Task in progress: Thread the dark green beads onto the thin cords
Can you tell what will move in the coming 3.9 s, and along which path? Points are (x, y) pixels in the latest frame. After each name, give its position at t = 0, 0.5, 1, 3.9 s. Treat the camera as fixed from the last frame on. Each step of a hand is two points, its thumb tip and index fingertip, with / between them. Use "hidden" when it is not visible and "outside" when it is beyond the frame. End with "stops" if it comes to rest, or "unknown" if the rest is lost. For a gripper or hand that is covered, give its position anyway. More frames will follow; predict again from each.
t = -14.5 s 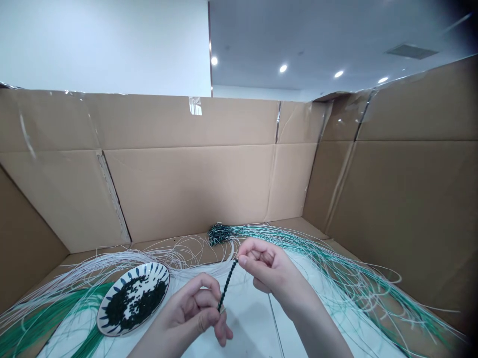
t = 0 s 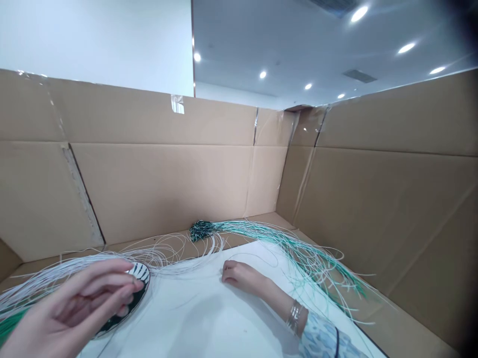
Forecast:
thin bare cord: hidden (147, 299) (155, 294) outside
right hand: (220, 283)/(218, 279) (180, 246)/(179, 245) (166, 257)/(164, 258) outside

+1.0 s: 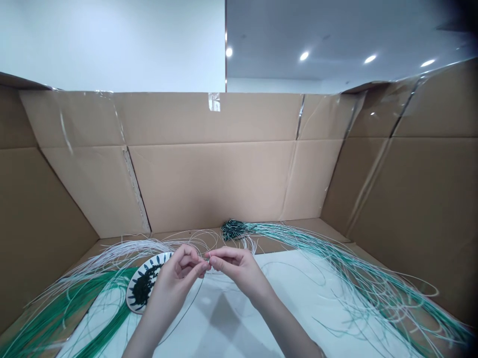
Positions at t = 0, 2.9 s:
thin bare cord: (196, 293) outside
left hand: (207, 259)/(196, 264) outside/(181, 330)
right hand: (207, 258)/(204, 257) outside

